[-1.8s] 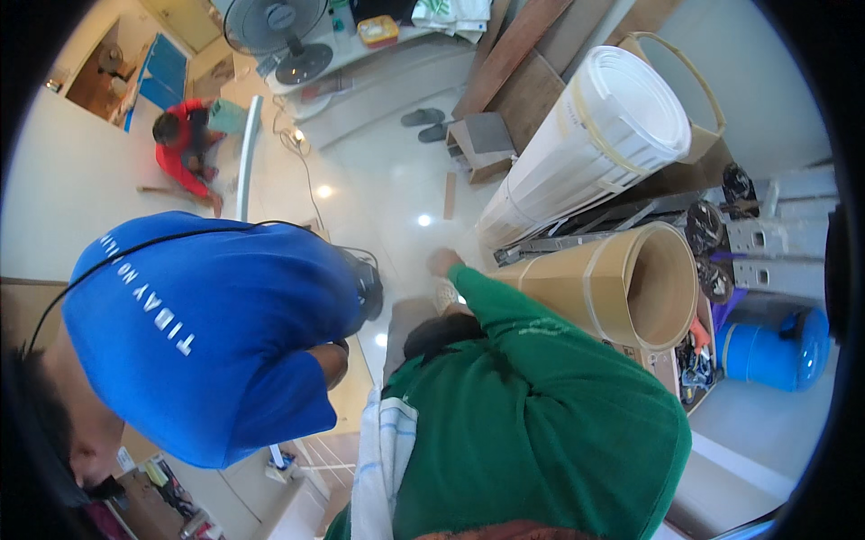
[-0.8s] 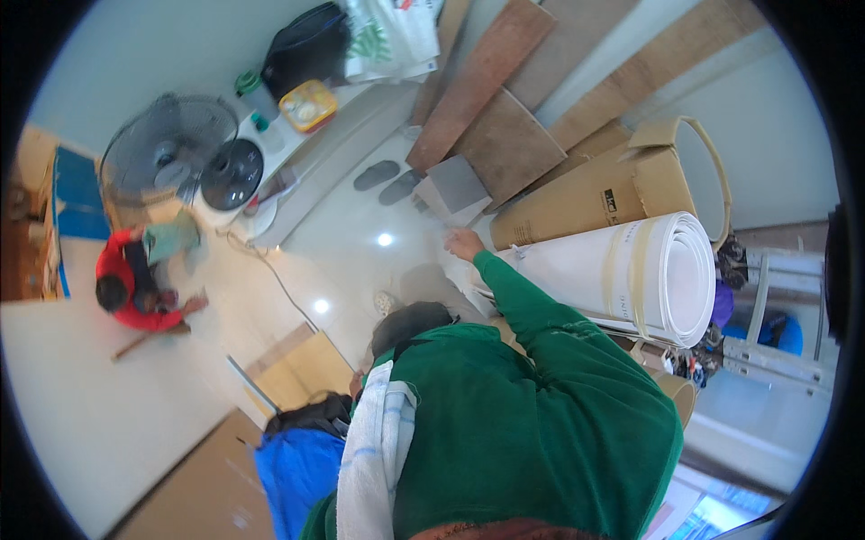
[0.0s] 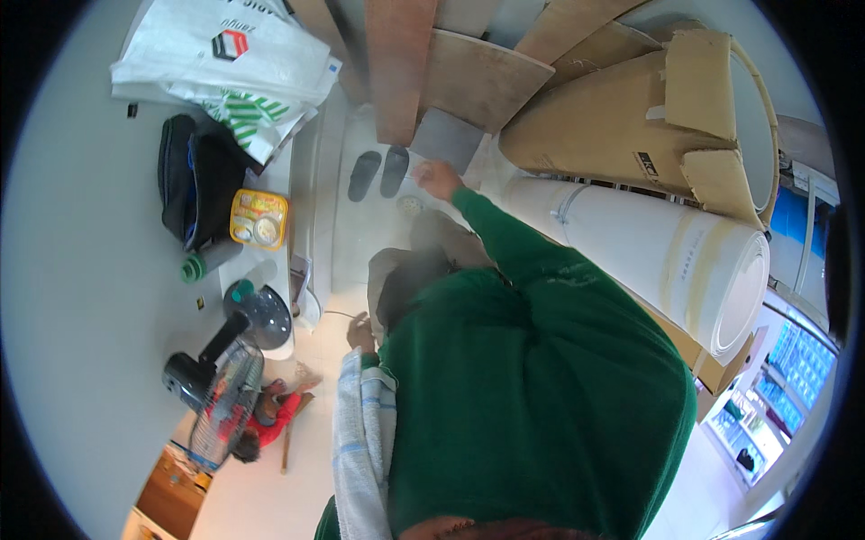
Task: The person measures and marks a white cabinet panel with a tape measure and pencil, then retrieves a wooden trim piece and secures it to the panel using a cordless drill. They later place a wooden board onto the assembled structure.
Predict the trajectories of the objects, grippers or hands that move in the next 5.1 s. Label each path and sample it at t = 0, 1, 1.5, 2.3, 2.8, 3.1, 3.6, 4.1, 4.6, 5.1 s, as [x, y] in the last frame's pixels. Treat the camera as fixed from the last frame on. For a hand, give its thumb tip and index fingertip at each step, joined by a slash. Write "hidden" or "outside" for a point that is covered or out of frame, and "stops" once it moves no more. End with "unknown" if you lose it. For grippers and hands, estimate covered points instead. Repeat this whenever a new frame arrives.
reddish-brown wooden plank: [401, 61] [378, 43] [359, 127] [356, 120] [354, 121] [360, 119] [372, 128] [369, 129] [367, 140] [372, 95]
wide brown plywood board: [480, 81] [480, 81] [448, 75] [449, 93] [448, 79] [441, 72] [494, 102] [496, 118] [465, 64] [453, 73]
left hand: [367, 319]/[365, 312] outside [332, 138]/[304, 119] [300, 139]/[274, 128] [323, 153]/[288, 124] [332, 131]/[310, 105] [334, 133]/[332, 100] [334, 135]/[332, 108] [318, 175]/[318, 145] [326, 115]/[307, 99]
right hand: [416, 182]/[417, 176] [469, 126]/[479, 107] [476, 72]/[478, 56] [467, 101]/[461, 89] [482, 103]/[472, 85] [516, 124]/[511, 94] [567, 203]/[584, 192] [553, 184]/[567, 170] [487, 72]/[491, 56] [479, 75]/[476, 62]

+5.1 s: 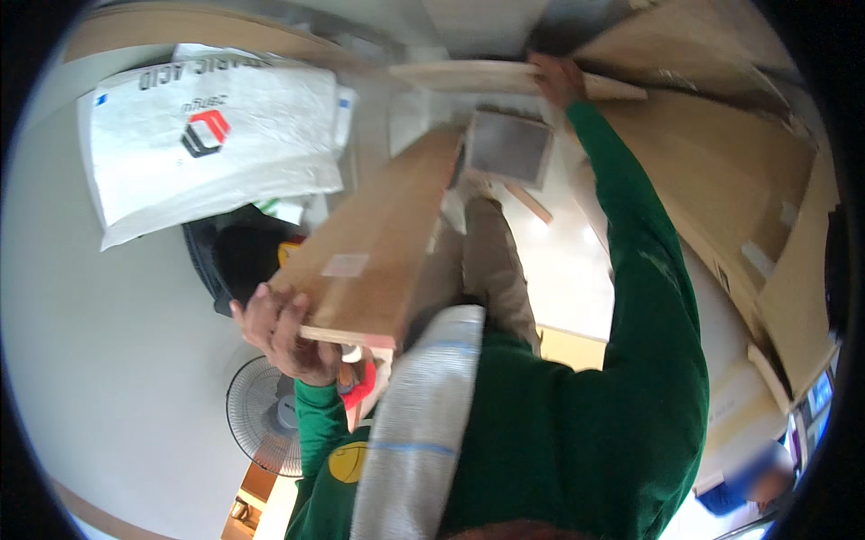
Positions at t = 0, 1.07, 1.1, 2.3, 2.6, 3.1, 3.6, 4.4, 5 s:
reddish-brown wooden plank: [376, 240] outside outside [366, 346] stops
wide brown plywood board: [500, 77] [556, 83] stops
long narrow plywood strip: [216, 31] [226, 39] [236, 40] [443, 297] [438, 298] [439, 289] [464, 391] [452, 447] [488, 442]
left hand: [324, 323]/[298, 298] outside/[153, 39] [207, 0]/[160, 41] [433, 306]/[448, 286] [420, 279]/[442, 271] [416, 279]/[432, 268] [409, 358]/[430, 345] [401, 437]/[424, 435] [432, 402]/[451, 395]
right hand: [534, 76]/[529, 57] outside outside [423, 398]/[445, 403] [407, 400]/[423, 398] [395, 387]/[442, 381] [397, 456]/[461, 507] [410, 481]/[458, 525] [426, 502]/[489, 536]

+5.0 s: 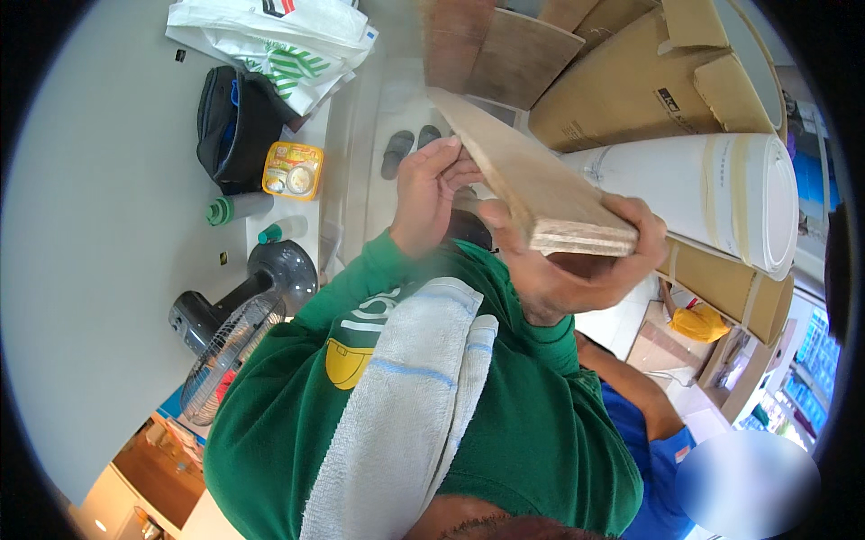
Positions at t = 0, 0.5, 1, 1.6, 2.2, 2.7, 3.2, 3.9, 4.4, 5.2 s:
long narrow plywood strip: [530, 175] [519, 188] [499, 197] [463, 195] [541, 238] [652, 302] [681, 433] [655, 501] [691, 458] [721, 436]
left hand: [452, 143]/[472, 143] [480, 167]/[479, 173] [460, 166]/[469, 173] [440, 159]/[460, 165] [463, 205]/[473, 185] [563, 279]/[572, 269] [642, 419]/[648, 413] [636, 301]/[634, 308] [662, 344]/[660, 345] [721, 344]/[721, 341]
right hand: [476, 202]/[617, 197] [516, 209]/[566, 227] [479, 221]/[532, 239] [442, 227]/[478, 229] [639, 370]/[672, 324] [682, 387]/[693, 370] [617, 364]/[624, 381] [652, 447]/[644, 470] [680, 438]/[672, 456] [713, 429]/[710, 441]

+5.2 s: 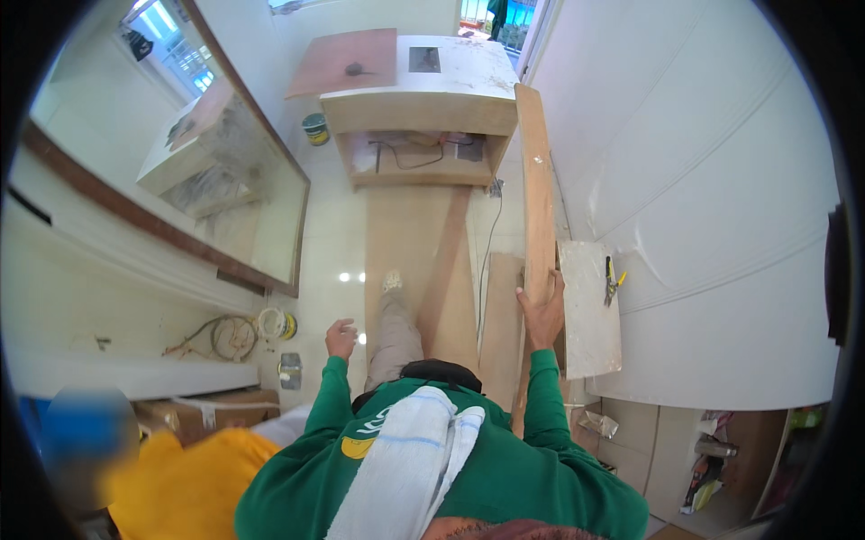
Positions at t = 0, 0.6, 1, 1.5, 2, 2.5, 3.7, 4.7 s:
long narrow plywood strip: [539, 229] [520, 109] [506, 81] [492, 66] [493, 67] [494, 69] [491, 66] [498, 93]
left hand: [352, 330]/[352, 320] [346, 221]/[350, 216] [373, 158]/[375, 156] [447, 77]/[448, 76] [488, 67]/[481, 58] stops
right hand: [520, 292]/[556, 271] [508, 129]/[533, 121] [495, 89]/[512, 80] [489, 85]/[503, 76] [498, 88]/[517, 78] [503, 112]/[517, 103] [495, 102]/[508, 94] [512, 114]/[515, 120]

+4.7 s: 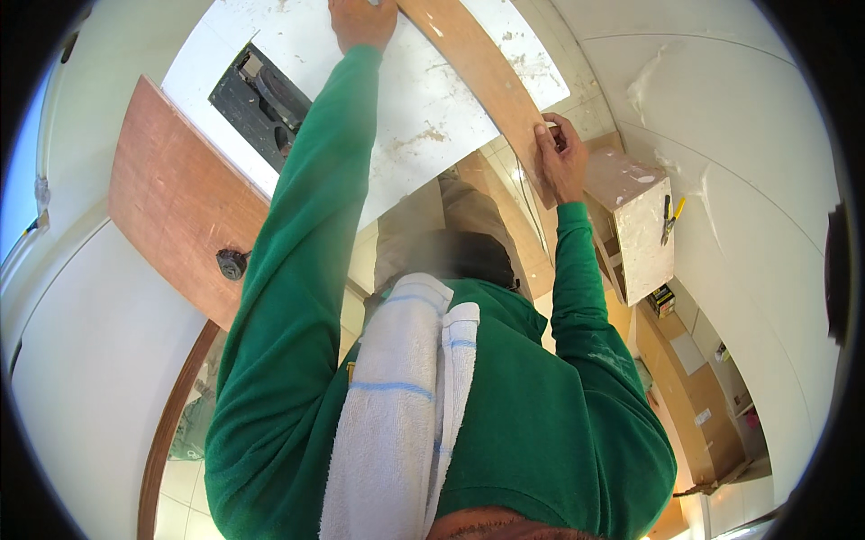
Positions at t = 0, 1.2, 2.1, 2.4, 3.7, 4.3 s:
long narrow plywood strip: [480, 67] outside outside outside [458, 31] outside
right hand: [536, 125]/[541, 119] [544, 138]/[550, 128] [544, 137]/[549, 129] [544, 137]/[548, 128] [538, 129]/[552, 117] [445, 14]/outside

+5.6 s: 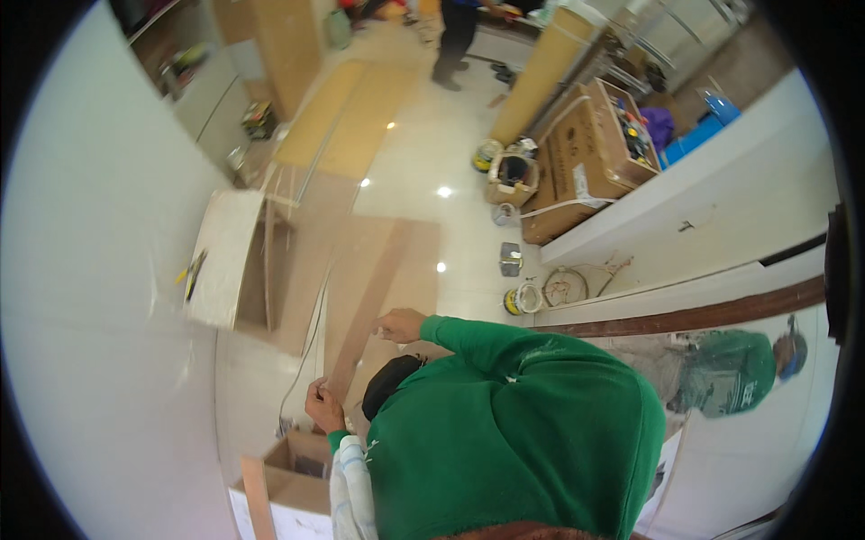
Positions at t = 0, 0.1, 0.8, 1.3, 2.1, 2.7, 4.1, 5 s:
gray and yellow cordless drill: hidden hidden [632, 129] [633, 137] [635, 147] [644, 101] [553, 189] [553, 197]
left hand: [320, 388]/[324, 379] [328, 363]/[332, 356] [369, 300]/[370, 295] [382, 223]/[382, 218] [468, 157]/[472, 157] [566, 103]/[569, 104] [615, 152]/[616, 152] [611, 133]/[613, 134]
right hand: [383, 338]/[377, 332] [403, 312]/[398, 305] [573, 192]/[572, 182] [624, 154]/[626, 153] [652, 176]/[648, 166] [623, 129]/[625, 138] [515, 198]/[514, 209] [515, 205]/[516, 214]

